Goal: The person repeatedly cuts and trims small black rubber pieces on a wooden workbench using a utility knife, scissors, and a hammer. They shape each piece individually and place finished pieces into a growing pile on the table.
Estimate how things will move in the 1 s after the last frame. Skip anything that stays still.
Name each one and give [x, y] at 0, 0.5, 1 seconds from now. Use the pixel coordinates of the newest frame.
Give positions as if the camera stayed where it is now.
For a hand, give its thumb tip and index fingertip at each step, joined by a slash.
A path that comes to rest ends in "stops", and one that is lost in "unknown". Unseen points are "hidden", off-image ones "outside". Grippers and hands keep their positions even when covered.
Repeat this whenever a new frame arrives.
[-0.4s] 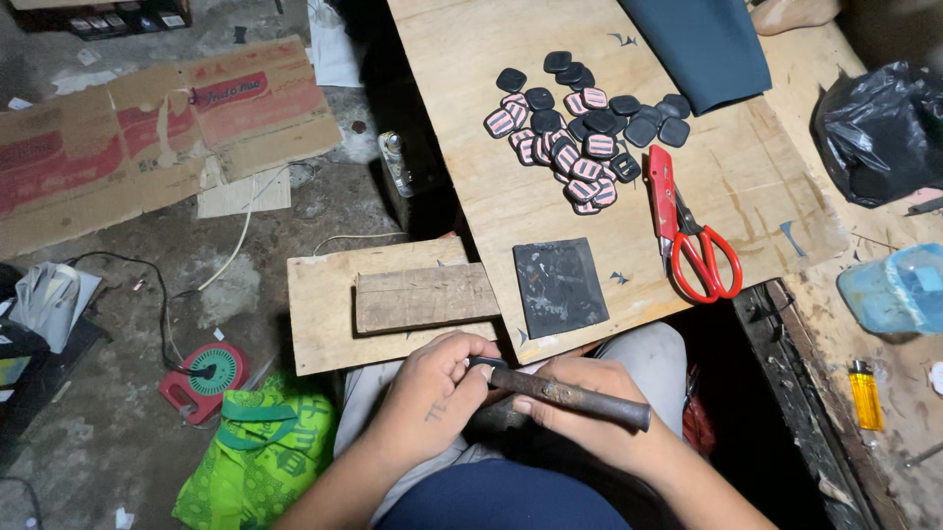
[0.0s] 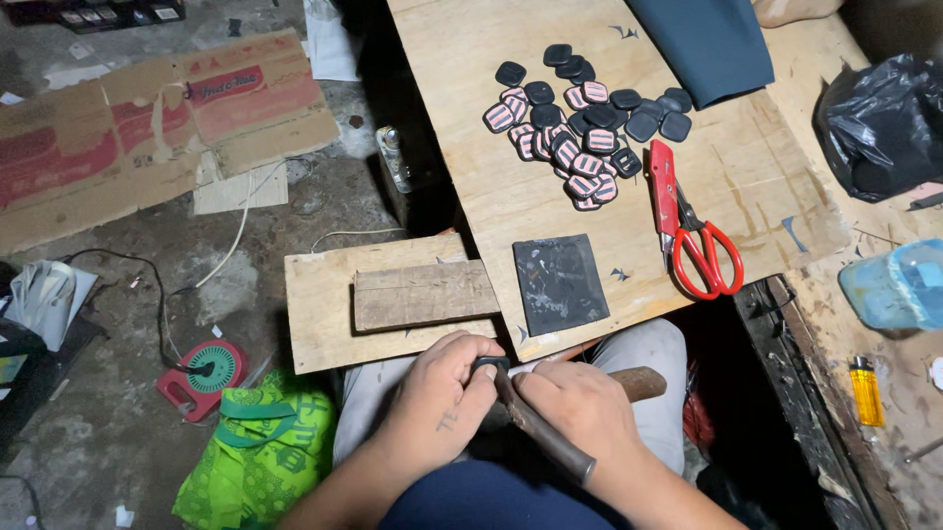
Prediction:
small black rubber piece: [491, 367] [475, 344] [493, 351]
left hand: [484, 374]/[496, 358] [462, 346]/[480, 328] [472, 361]/[486, 345]

